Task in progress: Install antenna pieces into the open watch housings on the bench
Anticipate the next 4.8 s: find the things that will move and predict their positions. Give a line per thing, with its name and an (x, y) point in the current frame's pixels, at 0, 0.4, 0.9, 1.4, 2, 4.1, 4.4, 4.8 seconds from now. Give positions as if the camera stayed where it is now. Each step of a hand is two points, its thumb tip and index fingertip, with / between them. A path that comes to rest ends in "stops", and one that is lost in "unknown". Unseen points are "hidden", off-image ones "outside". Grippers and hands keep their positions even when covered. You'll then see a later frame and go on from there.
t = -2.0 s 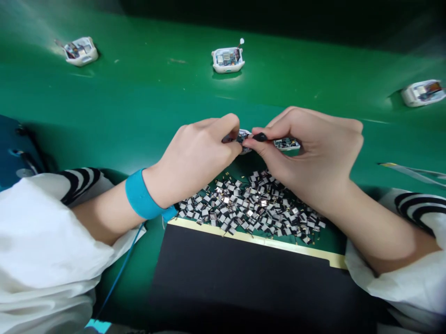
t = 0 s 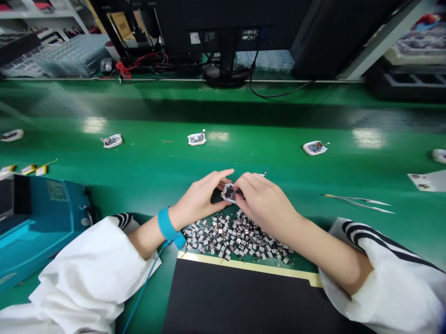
black pointed tool: hidden hidden hidden hidden hidden hidden (328, 299) (302, 269)
open white watch housing: (229, 193) (231, 195) (228, 193) (224, 189) (250, 208) hidden hidden hidden
left hand: (229, 201)/(236, 172) (231, 205)/(235, 172) (229, 202)/(230, 175) (230, 201)/(224, 179) (235, 223)/(225, 195) unknown
right hand: (239, 193)/(237, 191) (233, 190)/(235, 192) (234, 187)/(232, 188) (232, 190)/(228, 185) (247, 198)/(240, 198) (291, 258)/(276, 255) (293, 263)/(282, 267) (274, 243)/(259, 241)

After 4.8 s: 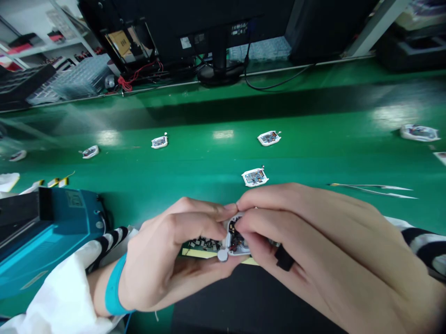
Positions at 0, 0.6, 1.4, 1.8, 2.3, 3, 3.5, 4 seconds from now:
black pointed tool: (282, 257) hidden hidden hidden hidden hidden hidden (226, 192)
open white watch housing: (244, 236) (242, 229) (212, 194) (163, 153) (167, 154) (147, 158) stops
open white watch housing: (160, 142) (160, 142) (160, 142) (160, 142) (79, 147) (197, 219) (198, 206) (212, 197)
left hand: (234, 275)/(239, 239) (237, 249)/(223, 213) (215, 198)/(197, 177) (166, 152)/(163, 147) (167, 153)/(164, 150) (184, 228)/(199, 231) (200, 202)/(206, 201) (203, 207)/(209, 205)
right hand: (256, 234)/(244, 232) (249, 211)/(245, 213) (224, 173)/(215, 180) (150, 135)/(150, 128) (148, 141)/(151, 137) (222, 203)/(214, 193) (216, 207)/(207, 189) (216, 205)/(209, 191)

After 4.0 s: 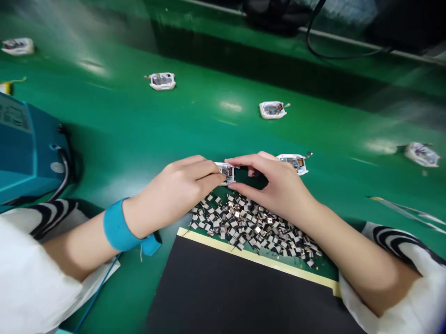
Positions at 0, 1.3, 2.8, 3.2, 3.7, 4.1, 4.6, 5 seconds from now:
black pointed tool: (252, 172) (256, 174) (254, 174) (255, 175) (256, 173) (248, 175) (241, 178) (242, 175)
right hand: (232, 184)/(228, 164) (234, 185)/(230, 167) (232, 186)/(228, 169) (236, 182)/(230, 166) (250, 178)/(240, 167) (248, 176)/(248, 174) (238, 182)/(239, 182) (237, 179)/(247, 187)

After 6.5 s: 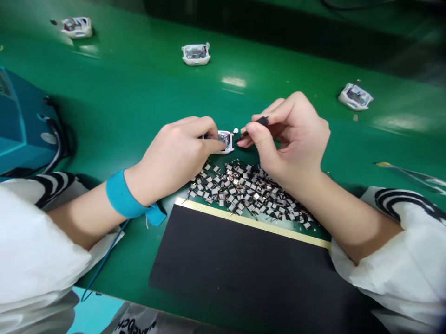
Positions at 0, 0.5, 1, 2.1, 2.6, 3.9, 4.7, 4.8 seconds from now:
black pointed tool: (254, 127) (245, 131) (238, 134) (265, 123) (257, 132) (259, 131) (247, 132) (246, 133)
left hand: (218, 143)/(222, 150) (224, 146)/(220, 149) (220, 145)/(218, 151) (218, 142)/(223, 148) (226, 140)/(218, 145) stops
right hand: (252, 125)/(256, 129) (237, 137)/(252, 141) (227, 140)/(252, 146) (261, 123)/(281, 126) (253, 135)/(272, 139) (257, 131)/(266, 137) (242, 137)/(260, 140) (242, 136)/(258, 141)

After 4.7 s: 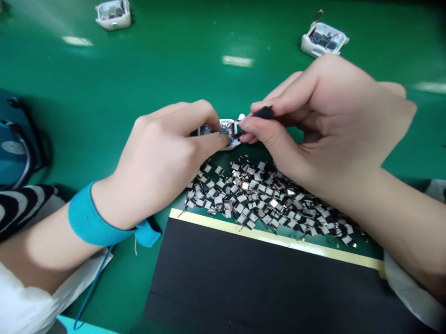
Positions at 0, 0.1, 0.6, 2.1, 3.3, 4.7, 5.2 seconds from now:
black pointed tool: (258, 118) (256, 119) (246, 127) (252, 125) (251, 129) hidden hidden
open white watch housing: (222, 135) (221, 135) (219, 133) (221, 133) (220, 134) (223, 138) (207, 129)
left hand: (228, 132)/(218, 141) (227, 132)/(217, 141) (223, 135)/(218, 146) (230, 137)/(219, 143) (225, 140)/(219, 145) (218, 153)/(218, 151) (206, 130)/(222, 132)
right hand: (249, 127)/(280, 129) (250, 126)/(277, 131) (242, 128)/(268, 140) (244, 132)/(253, 134) (236, 134)/(257, 141) outside outside

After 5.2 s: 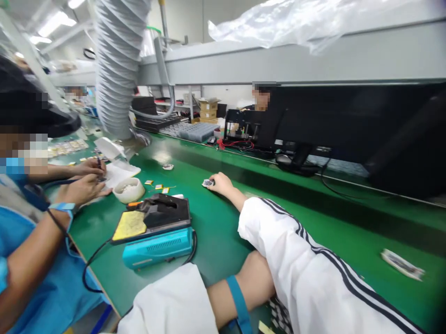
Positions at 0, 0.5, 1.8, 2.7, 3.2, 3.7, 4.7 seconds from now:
open white watch housing: (286, 267) (278, 259) (282, 260) (279, 260) (288, 261) stops
open white watch housing: (208, 184) (301, 251) (368, 297) (368, 297) (368, 297) (368, 297) hidden
left hand: (285, 267)/(292, 270) (253, 262)/(258, 267) (283, 259)/(283, 259) (256, 238)/(256, 238) (289, 263)/(286, 265) (293, 263)/(291, 269) (295, 266)/(289, 267)
right hand: (208, 183)/(210, 180) (311, 262)/(304, 248) (341, 266)/(332, 253) (306, 275)/(292, 247) (292, 276)/(286, 245) (292, 276)/(290, 252) (292, 275)/(293, 256)

